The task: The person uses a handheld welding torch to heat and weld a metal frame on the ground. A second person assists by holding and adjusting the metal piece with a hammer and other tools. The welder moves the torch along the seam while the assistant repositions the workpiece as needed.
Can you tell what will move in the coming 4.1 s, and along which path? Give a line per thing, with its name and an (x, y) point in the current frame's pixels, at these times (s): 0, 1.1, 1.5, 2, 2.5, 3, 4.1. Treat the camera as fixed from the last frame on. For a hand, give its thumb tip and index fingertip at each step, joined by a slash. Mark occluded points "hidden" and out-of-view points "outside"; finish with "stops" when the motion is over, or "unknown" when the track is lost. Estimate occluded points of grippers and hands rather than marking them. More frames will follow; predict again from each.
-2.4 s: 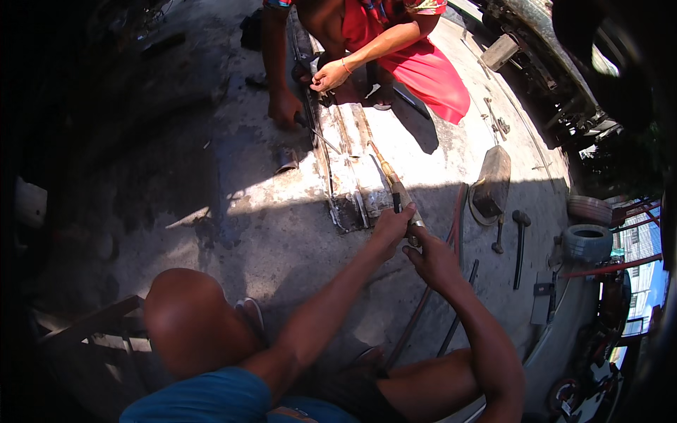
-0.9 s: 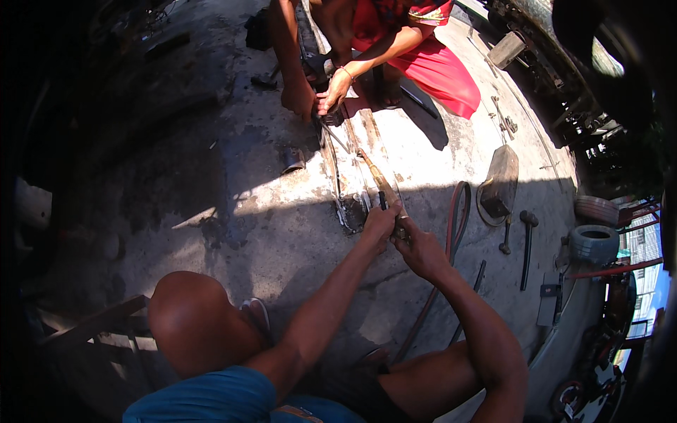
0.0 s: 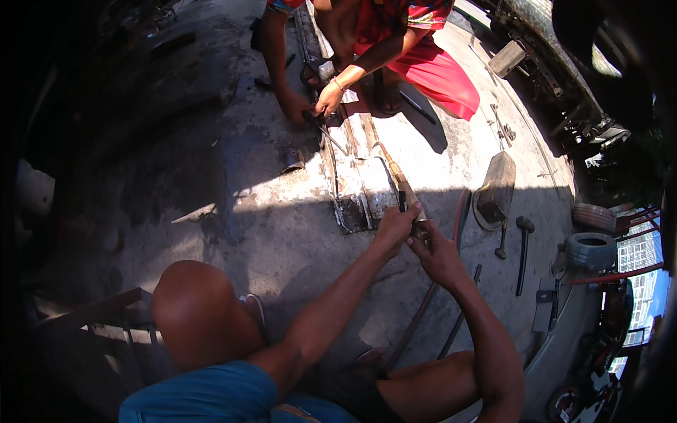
brass welding torch: (405, 188) (430, 194) (457, 204) (434, 217) (393, 226) (394, 216) (401, 201)
small dark lighter: (402, 201) (382, 192) (403, 209) (318, 162) (324, 172) (326, 173) (330, 169)
left hand: (418, 205)/(420, 218) (398, 197)/(391, 215) (398, 223)/(393, 221) (313, 171)/(310, 165) (338, 178)/(322, 180) (336, 170)/(327, 191) (340, 166)/(339, 183)
right hand: (410, 240)/(418, 227) (436, 262)/(448, 234) (450, 281)/(454, 275) (436, 294)/(438, 292) (406, 312)/(415, 284) (404, 306)/(419, 264) (424, 278)/(425, 269)

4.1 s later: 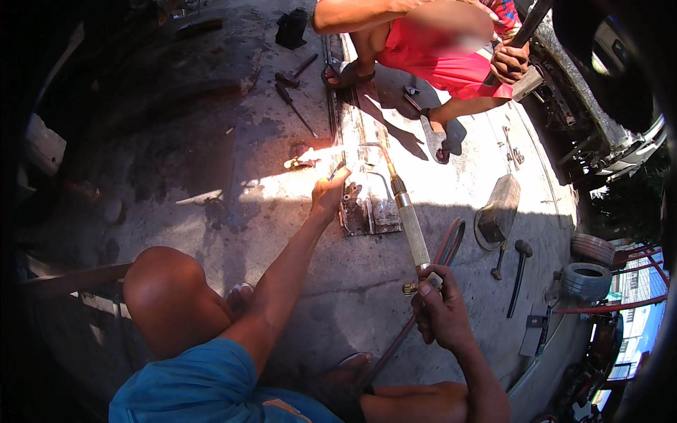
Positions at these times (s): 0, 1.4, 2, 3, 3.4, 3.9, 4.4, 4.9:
small dark lighter: (337, 170) (393, 231) (397, 233) (398, 233) (399, 231) (400, 231) (401, 233) (406, 235)
left hand: (348, 168)/(345, 185) (410, 233)/(413, 248) (413, 232)/(417, 250) (415, 232)/(416, 252) (415, 231)/(417, 253) (416, 232)/(418, 251) (417, 232)/(419, 254) (421, 235)/(421, 257)
right hand: (420, 285)/(421, 276) (406, 263)/(411, 249) (409, 263)/(413, 249) (410, 263)/(415, 249) (409, 264)/(415, 249) (416, 266)/(415, 245) (416, 267)/(418, 249) (421, 272)/(421, 253)

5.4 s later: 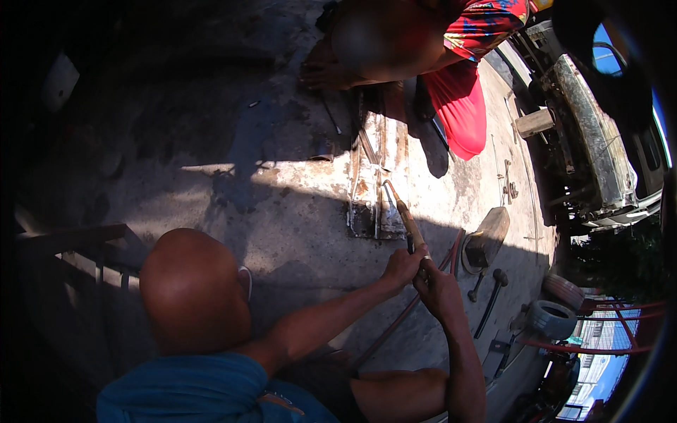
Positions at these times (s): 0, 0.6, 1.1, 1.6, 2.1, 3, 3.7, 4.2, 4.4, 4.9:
brass welding torch: (409, 222) (409, 225) (410, 222) (410, 221) (411, 226) (410, 224) (411, 207) (403, 204) stops
small dark lighter: (409, 243) (411, 247) (413, 245) (414, 245) (415, 249) (413, 246) (409, 228) (397, 223) stops
left hand: (425, 246)/(417, 268) (426, 249)/(420, 268) (428, 247)/(421, 267) (429, 247)/(421, 270) (430, 251)/(421, 272) (427, 249)/(420, 270) (424, 232)/(417, 251) (410, 230)/(407, 243) stops
right hand: (417, 279)/(421, 266) (418, 280)/(422, 267) (418, 277)/(422, 265) (425, 282)/(425, 264) (426, 284)/(426, 268) (424, 282)/(424, 265) (411, 262)/(419, 246) (401, 249)/(408, 239) stops

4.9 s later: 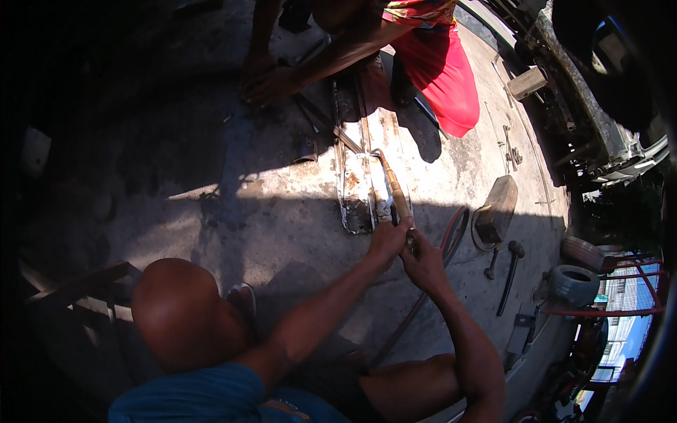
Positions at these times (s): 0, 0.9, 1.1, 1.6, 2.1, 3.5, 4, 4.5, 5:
right hand: (401, 245)/(407, 232) (396, 246)/(401, 233) (396, 246)/(401, 234) (394, 246)/(399, 233) (395, 244)/(396, 238) stops

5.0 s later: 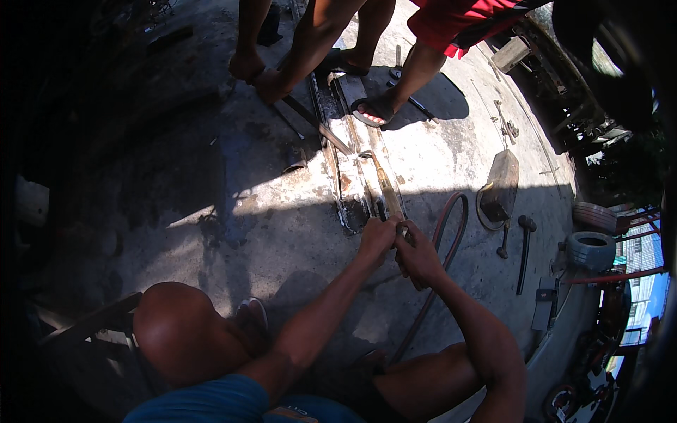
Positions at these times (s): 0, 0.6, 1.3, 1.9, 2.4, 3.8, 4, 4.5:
brass welding torch: (388, 194) (396, 199) (399, 202) (399, 202) (397, 196) (399, 206) stops
small dark lighter: (382, 210) (392, 216) (396, 220) (398, 220) (396, 216) (403, 226) stops
left hand: (399, 215)/(398, 233) (408, 220)/(404, 240) (412, 223)/(409, 243) (413, 221)/(409, 242) (411, 217)/(405, 240) (418, 222)/(415, 246) stops
right hand: (394, 236)/(394, 232) (403, 246)/(405, 238) (409, 252)/(410, 241) (408, 251)/(412, 239) (406, 247)/(409, 233) (416, 260)/(421, 246) stops

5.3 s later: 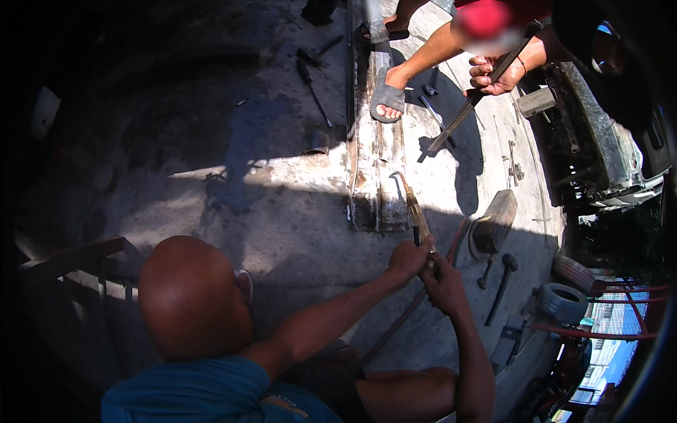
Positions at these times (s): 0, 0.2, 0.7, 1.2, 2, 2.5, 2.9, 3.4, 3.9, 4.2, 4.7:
brass welding torch: (417, 214) (420, 215) (415, 216) (415, 211) (422, 213) (425, 210) (429, 214) (414, 214) (410, 206) (405, 199) (415, 208)
small dark lighter: (416, 236) (418, 231) (415, 233) (415, 232) (425, 236) (430, 233) (433, 235) (418, 233) (411, 223) (409, 221) (419, 227)
left hand: (431, 237)/(418, 259) (432, 238)/(420, 257) (430, 236)/(416, 257) (430, 236)/(417, 258) (439, 239)/(425, 262) (445, 240)/(433, 261) (447, 242)/(433, 262) (433, 239)/(420, 259) (424, 225)/(415, 249) (423, 225)/(414, 248) (434, 231)/(422, 254)
right hand: (421, 269)/(426, 258) (419, 266)/(424, 253) (422, 268)/(426, 258) (419, 267)/(426, 253) (427, 271)/(432, 259) (433, 273)/(436, 263) (434, 276)/(438, 267) (422, 273)/(429, 258) (415, 257)/(421, 244) (414, 256)/(420, 244) (425, 264)/(431, 251)

